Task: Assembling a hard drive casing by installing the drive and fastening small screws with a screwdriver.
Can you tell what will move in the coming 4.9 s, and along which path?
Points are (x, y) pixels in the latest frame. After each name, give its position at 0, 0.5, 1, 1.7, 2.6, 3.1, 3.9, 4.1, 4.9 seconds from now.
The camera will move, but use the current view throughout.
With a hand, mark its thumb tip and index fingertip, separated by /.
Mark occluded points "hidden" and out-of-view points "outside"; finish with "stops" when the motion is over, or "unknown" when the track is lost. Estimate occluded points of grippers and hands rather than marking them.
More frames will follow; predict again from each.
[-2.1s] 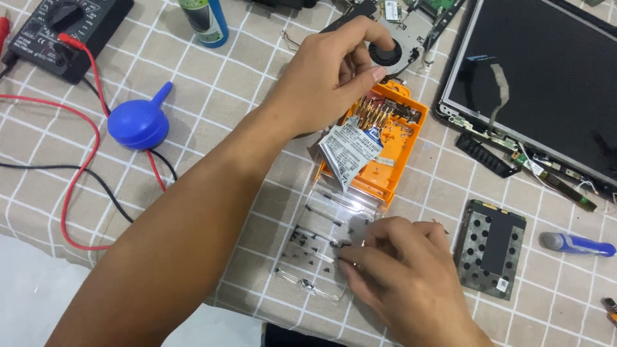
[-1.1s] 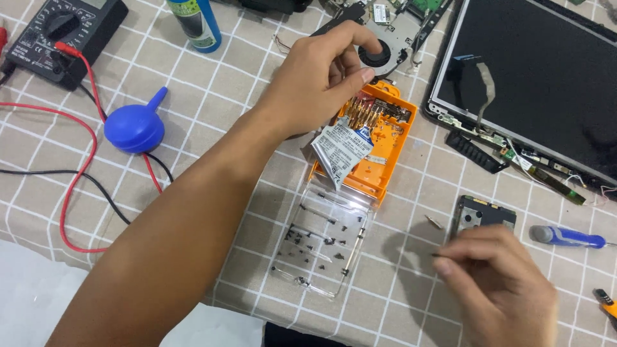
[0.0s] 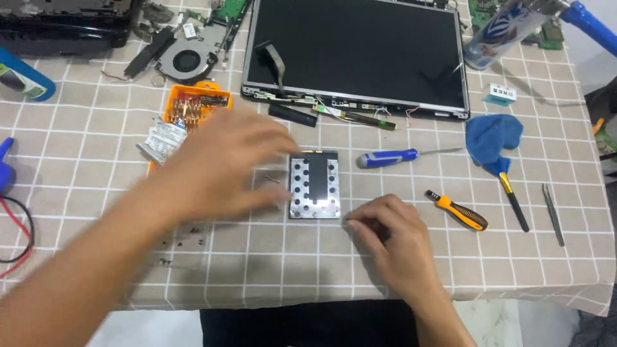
blue and gray screwdriver: (395, 157) (395, 157) (395, 157) (395, 157) (395, 157) (406, 179) (384, 195) (369, 184) (372, 182)
left hand: (290, 200)/(300, 151) (315, 217)/(323, 208) (310, 220)/(321, 216) (298, 221)/(322, 211) (312, 210)/(322, 202) (308, 225)/(332, 208) (311, 223)/(332, 209) (308, 222)/(332, 208) (304, 225)/(332, 207)
right hand: (349, 224)/(349, 219) (344, 213)/(345, 211) (341, 210)/(347, 213) (340, 221)/(348, 206) (379, 190)/(379, 163) (393, 190)/(434, 150) (367, 206)/(414, 183) (375, 190)/(386, 167) (395, 182)/(396, 165)

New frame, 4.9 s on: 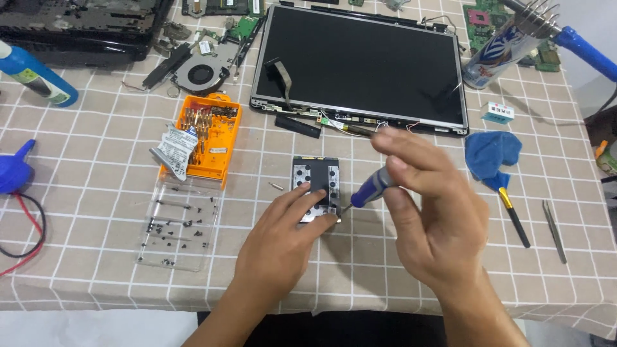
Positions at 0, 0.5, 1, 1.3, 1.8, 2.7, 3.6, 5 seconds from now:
hard drive in perforated metal caddy: (316, 186) (316, 186) (316, 186) (316, 186) (316, 186) (317, 194) (373, 201) (365, 204)
blue and gray screwdriver: (370, 189) (372, 188) (372, 190) (372, 193) (373, 187) (479, 226) (423, 227) (428, 211)
left hand: (305, 233)/(333, 216) (309, 234)/(330, 219) (311, 233)/(329, 215) (311, 231)/(329, 213) (310, 236)/(330, 211) (324, 232)/(334, 220) (331, 193)/(393, 178) (320, 191)/(342, 176)
right hand: (392, 187)/(392, 172) (363, 189)/(393, 180) (369, 189)/(398, 186) (371, 194)/(392, 189) (366, 199)/(392, 170) (504, 220)/(548, 219) (367, 242)/(417, 157) (398, 204)/(398, 200)

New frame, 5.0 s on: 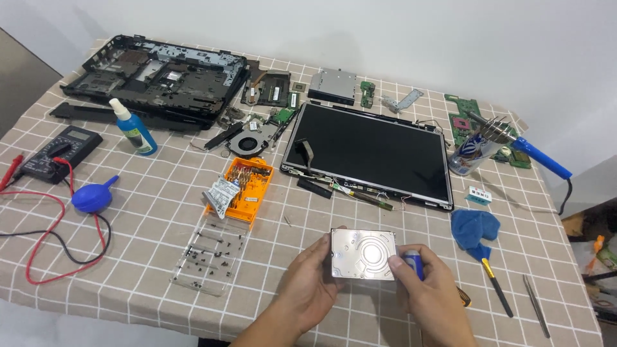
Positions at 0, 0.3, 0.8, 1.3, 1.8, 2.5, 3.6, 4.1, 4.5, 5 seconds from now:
hard drive in perforated metal caddy: (363, 254) (370, 261) (366, 266) (392, 248) (376, 257) (326, 288) (319, 269) (324, 210) (343, 244) (354, 250)
blue and gray screwdriver: (415, 264) (421, 266) (414, 270) (438, 282) (428, 287) (409, 327) (409, 279) (358, 277) (398, 255) (461, 250)
orange and black screwdriver: (464, 297) (464, 297) (464, 297) (464, 297) (464, 297) (464, 297) (464, 297) (464, 297) (472, 286) (479, 260)
left hand: (327, 237)/(346, 229) (336, 246)/(341, 243) (328, 251)/(338, 251) (273, 243)/(276, 242) (203, 255)/(208, 246) (301, 276)/(307, 240) (314, 263)/(313, 257) (311, 214)/(302, 201) (329, 238)/(324, 209) (340, 251)/(334, 222)
right hand: (389, 254)/(390, 253) (400, 256)/(396, 256) (395, 260)/(392, 260) (422, 263)/(418, 256) (408, 270)/(412, 262) (402, 283)/(390, 258) (405, 279)/(398, 232) (352, 281)/(343, 265) (390, 262)/(384, 244) (446, 237)/(455, 216)

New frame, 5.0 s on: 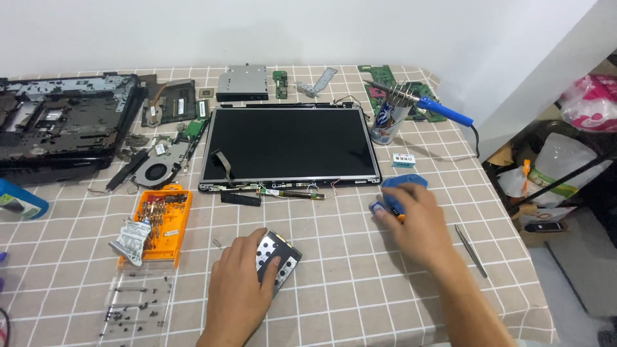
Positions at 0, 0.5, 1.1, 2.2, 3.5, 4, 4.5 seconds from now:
hard drive in perforated metal caddy: (275, 261) (275, 267) (214, 197) (265, 199) (223, 152) (256, 65) (250, 79)
blue cleaning cloth: (405, 188) (442, 165) (419, 189) (419, 189) (419, 189) (419, 189) hidden
silver optical disc drive: (242, 83) (242, 83) (242, 83) (237, 89) (307, 281) hidden hidden
left hand: (276, 259)/(265, 231) (290, 282)/(264, 240) (204, 191)/(220, 170) (241, 197)/(286, 175) (195, 145)/(221, 126) (267, 90)/(248, 54) (250, 97)/(254, 67)
right hand: (377, 212)/(382, 188) (447, 168)/(449, 160) (421, 205)/(417, 201) (243, 106)/(228, 69) (327, 333)/(297, 260) unknown

